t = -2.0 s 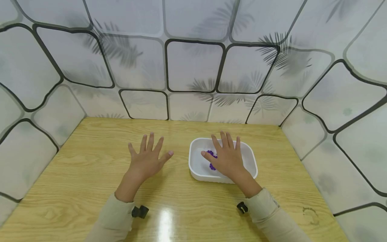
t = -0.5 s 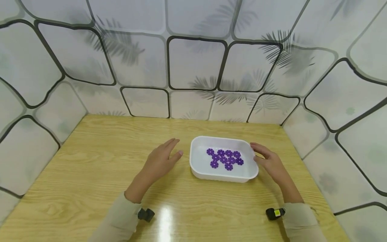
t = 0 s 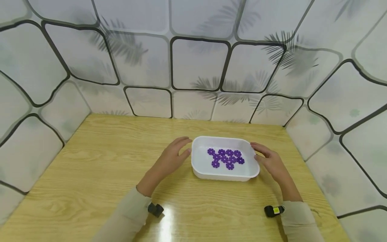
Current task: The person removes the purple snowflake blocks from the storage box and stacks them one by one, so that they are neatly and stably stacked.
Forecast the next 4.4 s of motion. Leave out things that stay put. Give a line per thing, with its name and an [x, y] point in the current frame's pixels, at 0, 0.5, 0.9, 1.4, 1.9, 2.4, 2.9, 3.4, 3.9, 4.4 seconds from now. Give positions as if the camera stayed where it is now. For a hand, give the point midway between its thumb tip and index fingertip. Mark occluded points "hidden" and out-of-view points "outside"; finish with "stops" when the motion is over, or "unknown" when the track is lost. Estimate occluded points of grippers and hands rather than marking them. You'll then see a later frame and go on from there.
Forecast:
purple snowflake block: [215, 163] [215, 163] [215, 163] [215, 163] [215, 163] [219, 166] [220, 167] stops
left hand: [192, 145] [206, 148] [214, 155] [217, 161] [216, 163] [220, 166] [221, 168] stops

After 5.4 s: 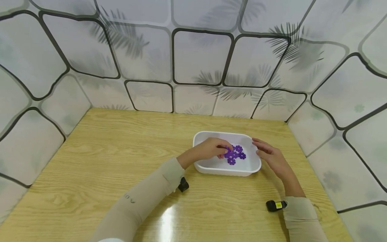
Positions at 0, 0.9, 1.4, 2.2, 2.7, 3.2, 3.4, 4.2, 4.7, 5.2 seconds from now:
purple snowflake block: [229, 153] [215, 151] [187, 150] [166, 158] stops
left hand: [229, 151] [218, 152] [190, 152] [169, 159] [170, 157] [194, 143] [207, 144] [220, 153] stops

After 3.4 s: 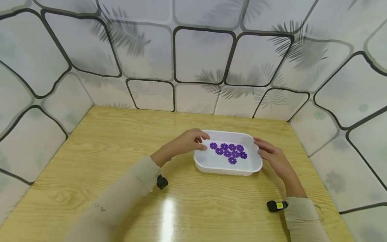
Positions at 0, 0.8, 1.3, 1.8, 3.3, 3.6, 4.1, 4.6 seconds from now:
purple snowflake block: [219, 151] [219, 151] [220, 151] [220, 154] [221, 155] [222, 152] [222, 148] [203, 142]
left hand: [208, 143] [220, 153] [221, 153] [221, 155] [223, 157] [224, 156] [224, 151] [206, 145]

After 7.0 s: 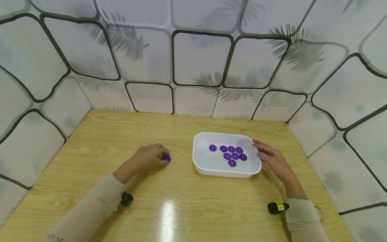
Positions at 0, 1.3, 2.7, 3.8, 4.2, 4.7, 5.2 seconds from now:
purple snowflake block: [213, 147] [213, 147] [214, 149] [220, 158] [223, 154] [217, 146] [196, 144]
left hand: [169, 161] [211, 144] [215, 151] [220, 159] [223, 158] [219, 147] [198, 145]

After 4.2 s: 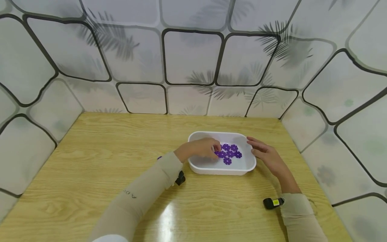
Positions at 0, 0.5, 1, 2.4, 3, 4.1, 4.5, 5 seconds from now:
purple snowflake block: [218, 153] [212, 144] [190, 143] [162, 159] [162, 159] hidden hidden [161, 159]
left hand: [219, 156] [214, 145] [193, 144] [163, 160] [164, 160] [211, 148] [220, 156] [223, 156]

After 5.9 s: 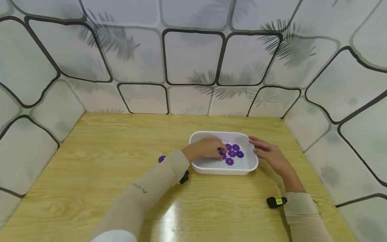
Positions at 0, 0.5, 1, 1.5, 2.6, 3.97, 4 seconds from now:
purple snowflake block: [223, 156] [223, 151] [219, 142] [195, 141] [163, 158] stops
left hand: [225, 156] [225, 155] [221, 144] [198, 142] [166, 159] [178, 147] [180, 146]

